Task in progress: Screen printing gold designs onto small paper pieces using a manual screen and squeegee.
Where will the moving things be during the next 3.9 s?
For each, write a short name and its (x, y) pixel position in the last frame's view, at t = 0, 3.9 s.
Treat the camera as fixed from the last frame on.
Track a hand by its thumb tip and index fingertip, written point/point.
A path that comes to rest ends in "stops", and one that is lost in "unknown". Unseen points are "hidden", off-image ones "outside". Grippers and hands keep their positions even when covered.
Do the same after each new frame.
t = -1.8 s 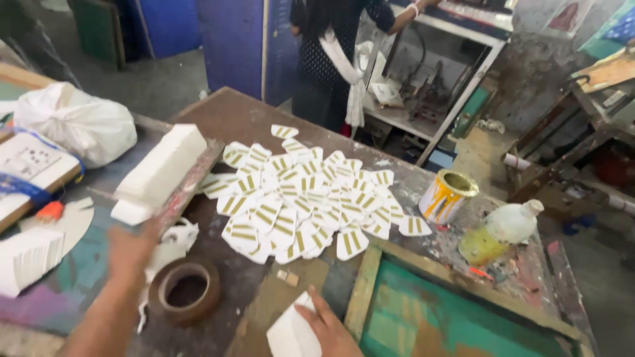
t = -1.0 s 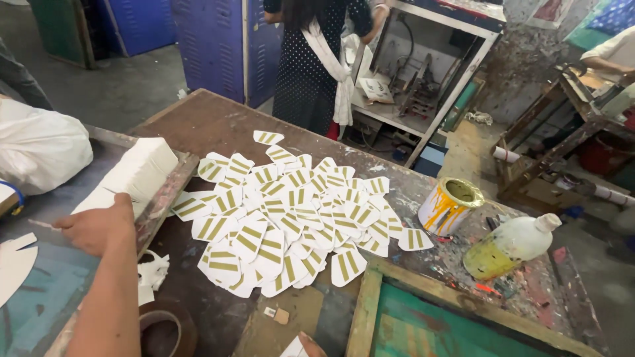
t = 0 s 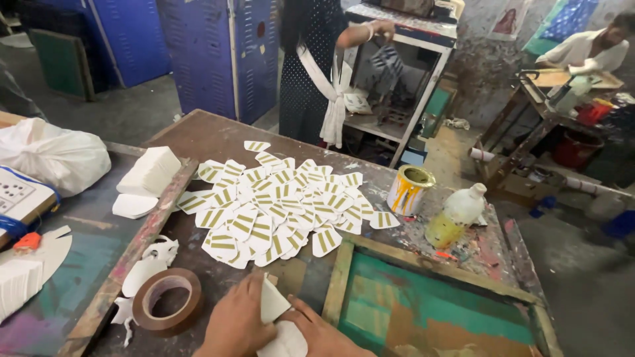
plastic bottle with yellow stains: (455, 217) (487, 256)
left hand: (269, 323)/(260, 270) (478, 269)/(496, 236)

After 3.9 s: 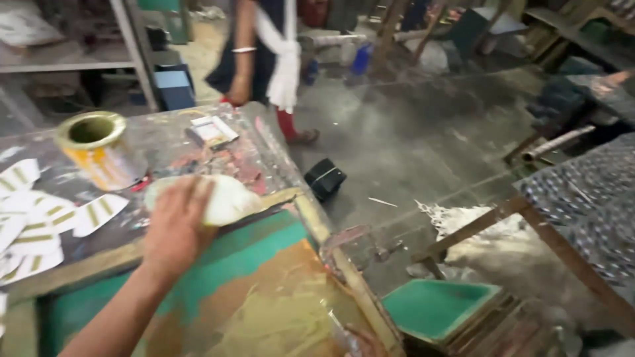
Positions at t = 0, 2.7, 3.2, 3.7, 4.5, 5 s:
wooden printing screen with green mesh: (213, 297) (213, 297) (217, 314) (219, 325) (216, 337) (216, 347)
small squeegee: hidden (350, 321) (311, 333) (288, 340) outside outside
plastic bottle with yellow stains: (206, 200) (158, 173) stops

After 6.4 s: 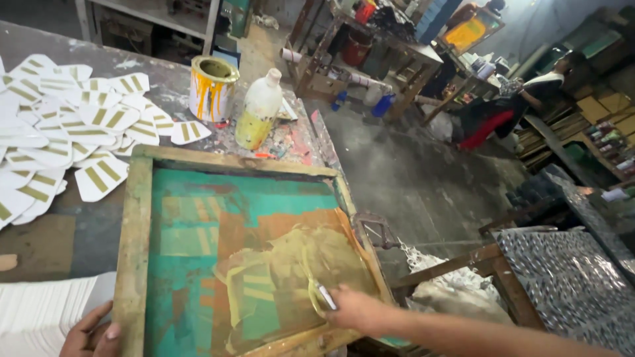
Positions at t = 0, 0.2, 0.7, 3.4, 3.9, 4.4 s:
wooden printing screen with green mesh: (248, 256) (247, 259) (245, 258) hidden hidden (314, 215)
small squeegee: (322, 297) (318, 248) (299, 255) hidden hidden (384, 274)
small white paper piece: hidden hidden hidden (186, 276) (246, 267) (261, 283)
left hand: (116, 328)/(110, 309) (115, 330)/(113, 310) (112, 331)/(108, 311) (230, 327)/(209, 294) (283, 326)/(261, 278) (222, 325)/(206, 266)
right hand: (325, 318)/(325, 297) (312, 244)/(310, 253) (305, 270)/(309, 262) unknown

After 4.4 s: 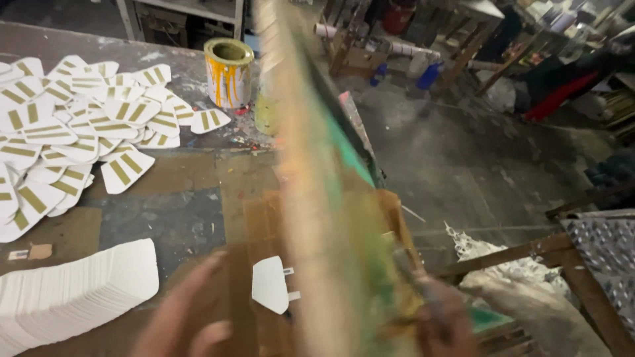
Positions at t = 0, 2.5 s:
left hand: (226, 331)/(213, 265) (170, 307)/(141, 266)

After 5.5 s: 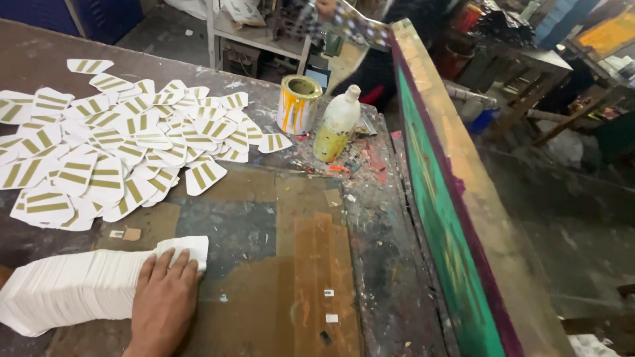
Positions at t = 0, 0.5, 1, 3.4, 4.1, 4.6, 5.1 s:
wooden printing screen with green mesh: hidden hidden (364, 229) hidden hidden (320, 253) (315, 266)
small squeegee: hidden hidden (436, 318) hidden hidden (353, 329) (306, 291)
small white paper piece: (186, 251) (303, 280) (307, 289) (121, 165) hidden hidden hidden
small white paper piece: hidden hidden hidden (189, 247) (313, 288) hidden hidden
left hand: (198, 275)/(193, 258) (332, 344)/(316, 292) (276, 334)/(269, 275) (228, 277)/(200, 252) (336, 354)/(328, 309) (188, 304)/(194, 279) (202, 323)/(179, 296)

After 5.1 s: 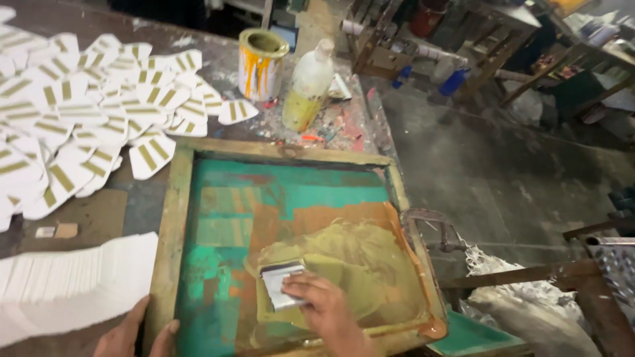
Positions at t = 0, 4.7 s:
left hand: (173, 325)/(144, 300) (256, 342)/(243, 273)

